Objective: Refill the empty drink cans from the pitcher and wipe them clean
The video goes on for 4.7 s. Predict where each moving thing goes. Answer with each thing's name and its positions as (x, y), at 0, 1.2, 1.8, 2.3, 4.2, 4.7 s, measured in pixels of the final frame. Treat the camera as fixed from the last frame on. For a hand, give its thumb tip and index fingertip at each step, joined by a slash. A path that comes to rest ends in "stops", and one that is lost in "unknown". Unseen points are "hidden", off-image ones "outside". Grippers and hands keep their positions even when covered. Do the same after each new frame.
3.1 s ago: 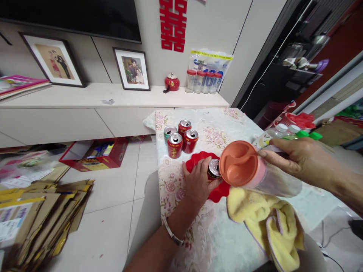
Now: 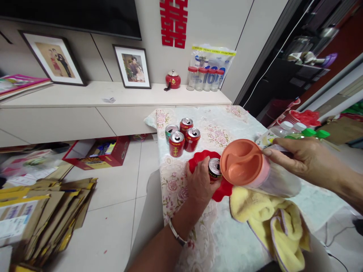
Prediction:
clear pitcher with orange lid: (260, 168) (260, 169) (260, 169) (260, 169) hidden (274, 151)

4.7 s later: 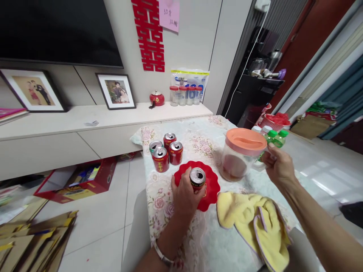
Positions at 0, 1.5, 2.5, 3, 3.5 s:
red drink can with dark rim: (197, 181) (198, 182) (215, 226) (213, 224) (210, 221)
yellow cloth: (256, 223) (279, 239) (247, 251) (234, 226) (227, 238)
left hand: (200, 183)/(191, 168) (203, 188)/(194, 169) (221, 241)/(214, 201) (217, 235)/(206, 201) (213, 224)/(203, 202)
right hand: (266, 142)/(275, 155) (293, 242)/(287, 233) (240, 216)/(230, 214) (235, 223)/(227, 227) (226, 244)/(216, 247)

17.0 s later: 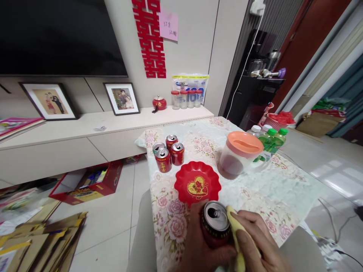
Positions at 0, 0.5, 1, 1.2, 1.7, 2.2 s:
red drink can with dark rim: (216, 225) (209, 200) (206, 189) (205, 188) (203, 185) (203, 184)
yellow cloth: (238, 240) (225, 221) (214, 215) stops
left hand: (237, 252)/(212, 206) (220, 211)/(203, 184) (213, 194)/(204, 178) (210, 193)/(203, 178) (210, 192)/(202, 177) (209, 188)/(201, 177)
right hand: (241, 230)/(231, 218) (223, 202)/(217, 197) (217, 196)/(211, 193) (216, 189)/(213, 188) (212, 176)/(210, 182) (209, 186)/(206, 192)

